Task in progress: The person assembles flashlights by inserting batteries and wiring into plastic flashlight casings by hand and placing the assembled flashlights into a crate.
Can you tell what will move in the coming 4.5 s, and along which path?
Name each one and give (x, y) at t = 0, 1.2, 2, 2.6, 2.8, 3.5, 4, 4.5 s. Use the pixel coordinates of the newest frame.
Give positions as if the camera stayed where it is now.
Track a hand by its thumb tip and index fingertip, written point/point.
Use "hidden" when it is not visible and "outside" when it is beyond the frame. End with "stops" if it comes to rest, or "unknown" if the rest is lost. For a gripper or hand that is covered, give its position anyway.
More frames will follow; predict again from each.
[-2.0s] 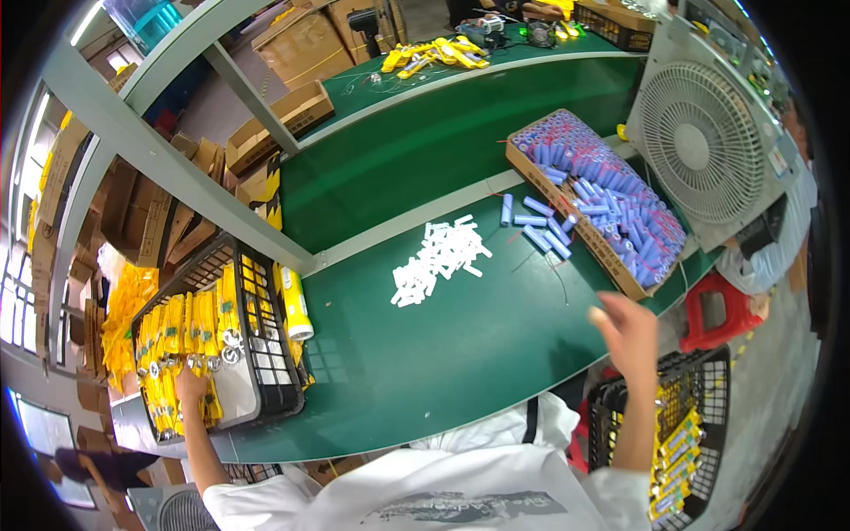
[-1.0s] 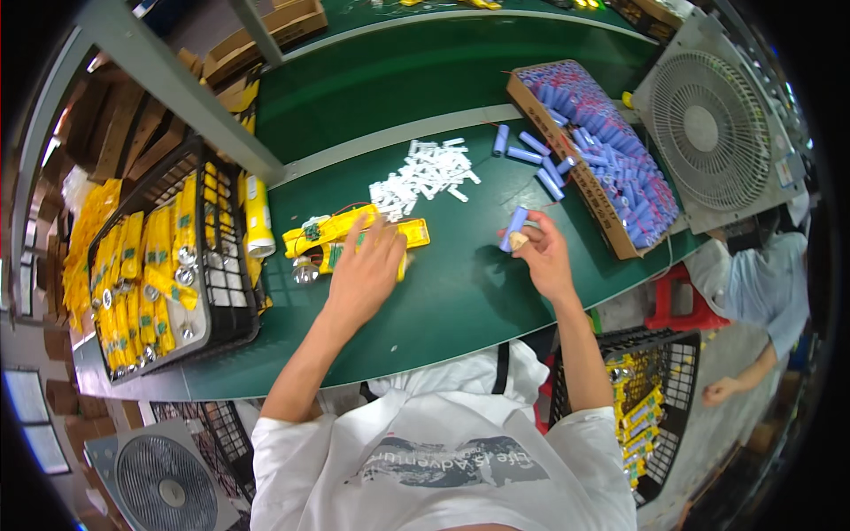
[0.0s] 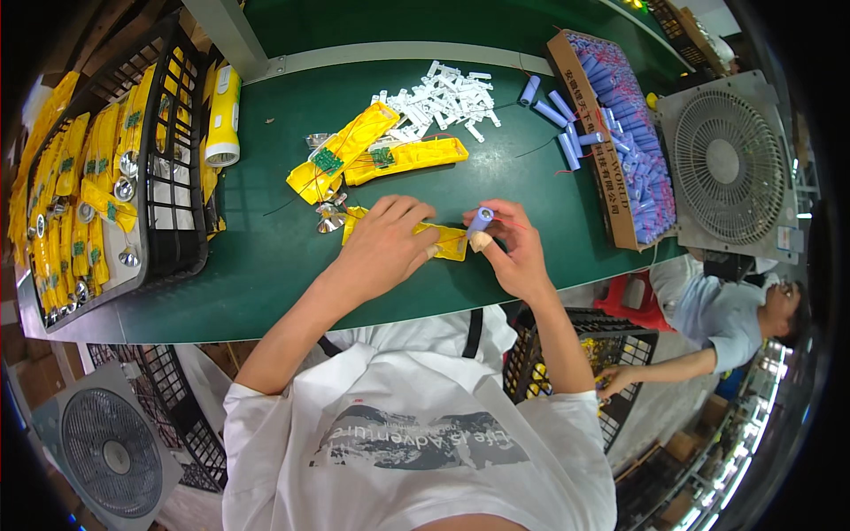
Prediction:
yellow flashlight casing with circuit board: (409, 236) (408, 237) (409, 242) (425, 233) (389, 230) (420, 232) (423, 231) (405, 230)
purple battery with wires: (479, 223) (417, 236) (428, 245) (440, 237) (405, 233) (439, 235) hidden hidden
small white plastic clip: hidden hidden hidden (490, 139) (439, 133) (510, 265) hidden hidden
left hand: (432, 251)/(428, 234) (396, 247)/(396, 238) (402, 256)/(403, 238) (404, 242)/(404, 225) (388, 241)/(384, 223) (421, 252)/(427, 229) (443, 236)/(442, 232) (429, 231)/(424, 228)
right hand: (473, 239)/(477, 206) (435, 251)/(423, 239) (459, 223)/(444, 205) (484, 145)/(489, 135) (457, 150)/(460, 144) (526, 263)/(517, 260) (501, 243)/(501, 231) (453, 232)/(448, 223)

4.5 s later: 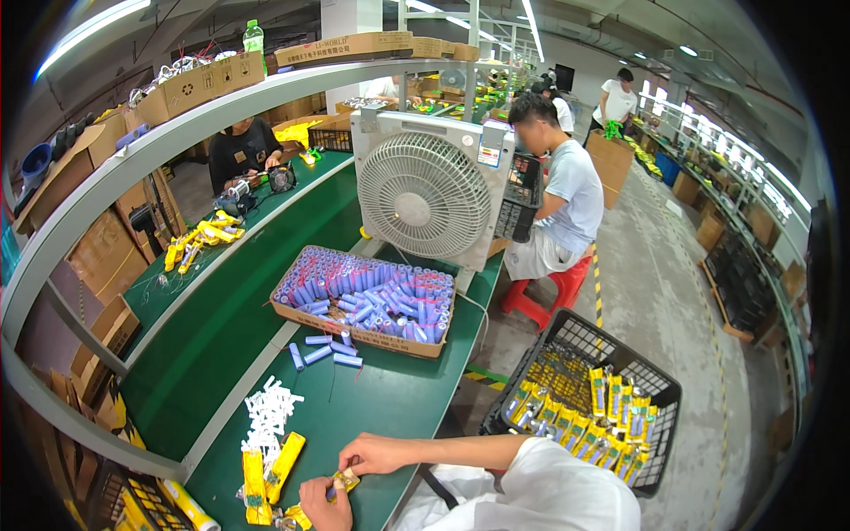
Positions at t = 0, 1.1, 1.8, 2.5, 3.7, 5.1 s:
yellow flashlight casing with circuit board: (327, 495) (329, 489) (344, 493) (357, 492) (335, 508) hidden
yellow flashlight casing with circuit board: (283, 466) (283, 466) (283, 466) (283, 466) (283, 466) (250, 484)
yellow flashlight casing with circuit board: (255, 487) (255, 487) (255, 487) (255, 487) (255, 487) (212, 486)
purple battery with wires: hidden hidden (358, 482) hidden (350, 497) hidden
left hand: (339, 483)/(334, 485) (332, 481)/(329, 483) (347, 478)/(340, 477) (350, 482)/(342, 478) (346, 498)/(336, 485) (256, 509)/(238, 496)
right hand: (349, 472)/(344, 469) (353, 479)/(345, 471) (360, 463)/(359, 462) (365, 467)/(358, 461) (373, 498)/(351, 483) (519, 400)/(491, 396)

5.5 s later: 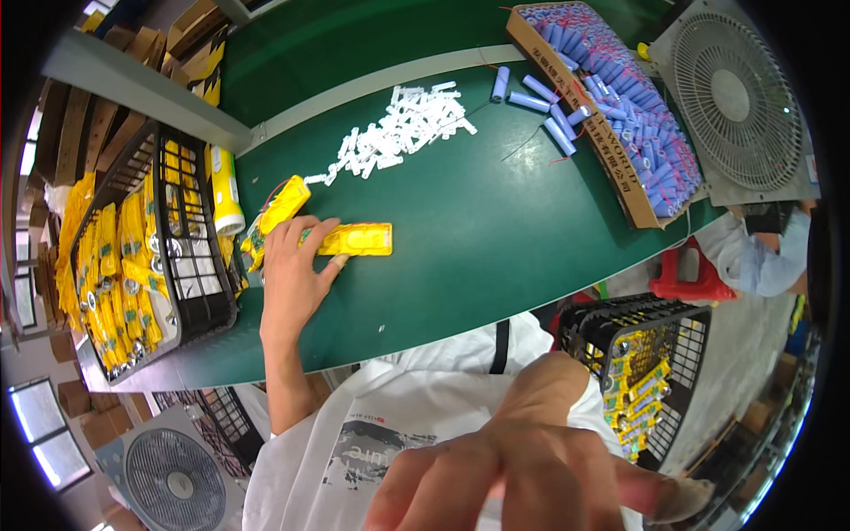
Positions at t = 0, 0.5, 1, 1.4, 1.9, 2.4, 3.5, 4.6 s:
yellow flashlight casing with circuit board: (340, 240) (194, 218) (424, 244) (424, 250) (422, 256) (420, 256) (369, 253) (402, 265)
left hand: (338, 256)/(331, 220) (220, 221)/(211, 197) (427, 270)/(424, 228) (413, 269)/(403, 236) (413, 274)/(398, 244) (402, 283)/(389, 243) (365, 263)/(355, 248) (389, 262)/(389, 244)
right hand: (651, 433)/(509, 525) (506, 224)/(459, 217) (469, 250)/(459, 218) (472, 263)/(465, 232) (465, 264)/(464, 239) (462, 260)/(458, 234) (377, 245)/(371, 242) (416, 265)/(410, 237)

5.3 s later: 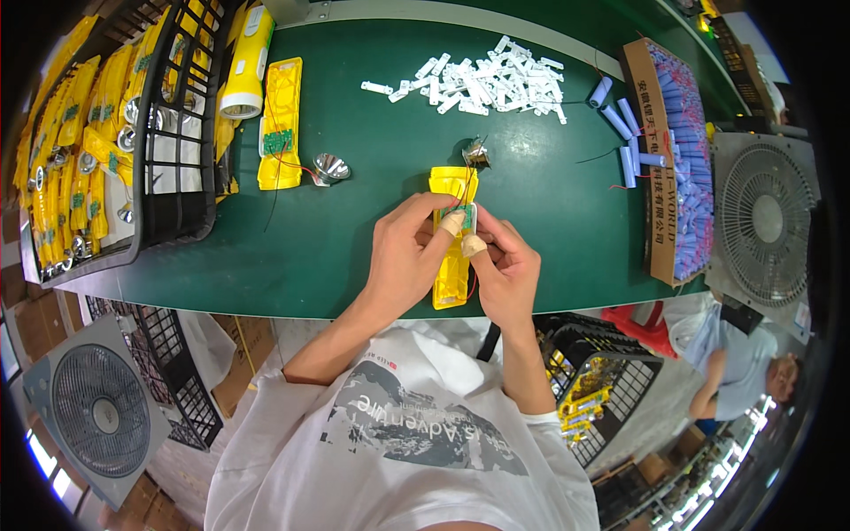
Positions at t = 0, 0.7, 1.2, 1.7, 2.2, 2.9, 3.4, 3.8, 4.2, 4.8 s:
yellow flashlight casing with circuit board: (453, 236) (455, 231) (431, 206) (469, 208) (465, 207) (474, 208) (461, 203) (464, 209) (464, 213) (462, 217)
small white plastic clip: (560, 115) (560, 115) (560, 115) (559, 126) (520, 252) (550, 229) (522, 219) (523, 217) (527, 216) (523, 223)
left hand: (454, 220)/(453, 204) (450, 215)/(453, 200) (412, 208)/(390, 178) (488, 232)/(504, 190) (501, 263)/(528, 230) (503, 238)/(513, 198) (479, 225)/(479, 207) (485, 218)/(485, 210) (493, 222)/(493, 211) (499, 222)/(487, 221)
right hand: (469, 242)/(471, 205) (474, 235)/(470, 197) (452, 243)/(431, 181) (561, 128)/(563, 119) (536, 253)/(533, 246) (554, 234)/(554, 219) (530, 216)/(525, 202) (531, 210)/(523, 200) (534, 212)/(527, 204) (529, 220)/(523, 209)

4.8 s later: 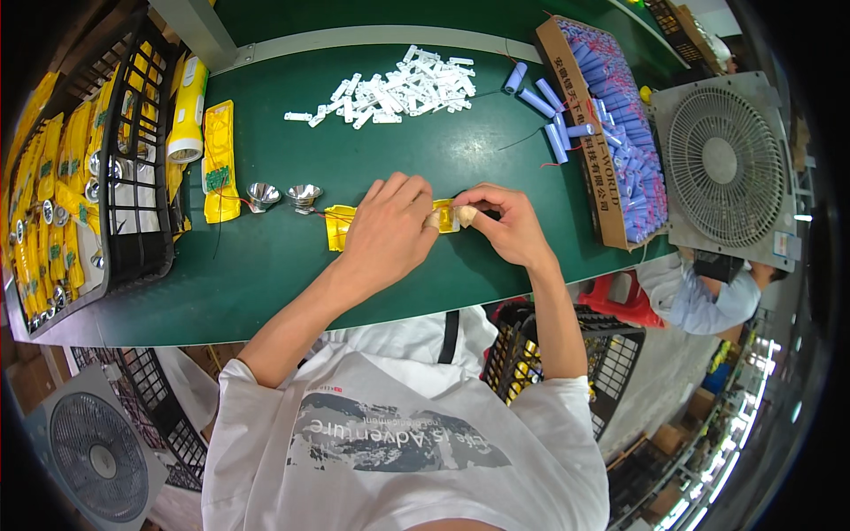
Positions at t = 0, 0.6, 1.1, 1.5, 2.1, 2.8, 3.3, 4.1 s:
purple battery with wires: (555, 143) (555, 143) (553, 134) (538, 137) (499, 148) (416, 220) stops
left hand: (430, 220)/(417, 220) (421, 228)/(414, 218) (395, 220)/(391, 215) (390, 229)/(387, 221) (394, 232)/(390, 225) (397, 233)/(396, 221) (394, 232)/(395, 219) (377, 232)/(381, 221)
right hand: (462, 213)/(454, 204) (459, 226)/(454, 201) (545, 140)/(552, 130) (538, 146)/(543, 133) (505, 167)/(502, 150) (435, 228)/(431, 206) (433, 234)/(425, 212) (436, 233)/(405, 219)

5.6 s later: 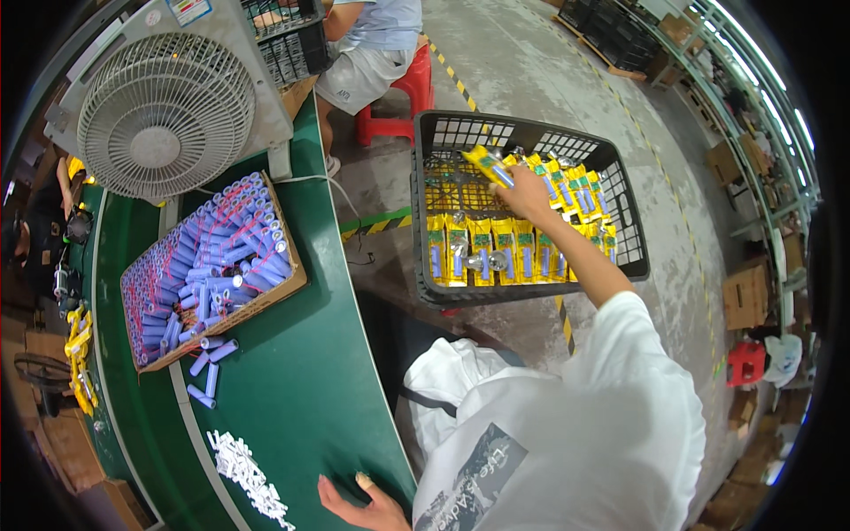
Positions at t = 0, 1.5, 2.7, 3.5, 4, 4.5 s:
yellow flashlight casing with circuit board: hidden outside (362, 509) (358, 512) stops
purple battery with wires: (223, 350) (227, 350) (302, 470) (331, 493) (351, 496) (338, 518)
left hand: (357, 477)/(323, 479) outside (363, 490)/(353, 493) (355, 501)/(354, 506) (353, 503)/(354, 507) (359, 517)/(355, 518)
right hand: (492, 193)/(508, 179) (247, 330)/(218, 328) (321, 452)/(300, 451) (337, 478)/(327, 473) (367, 482)/(347, 484) (357, 499)/(336, 505)

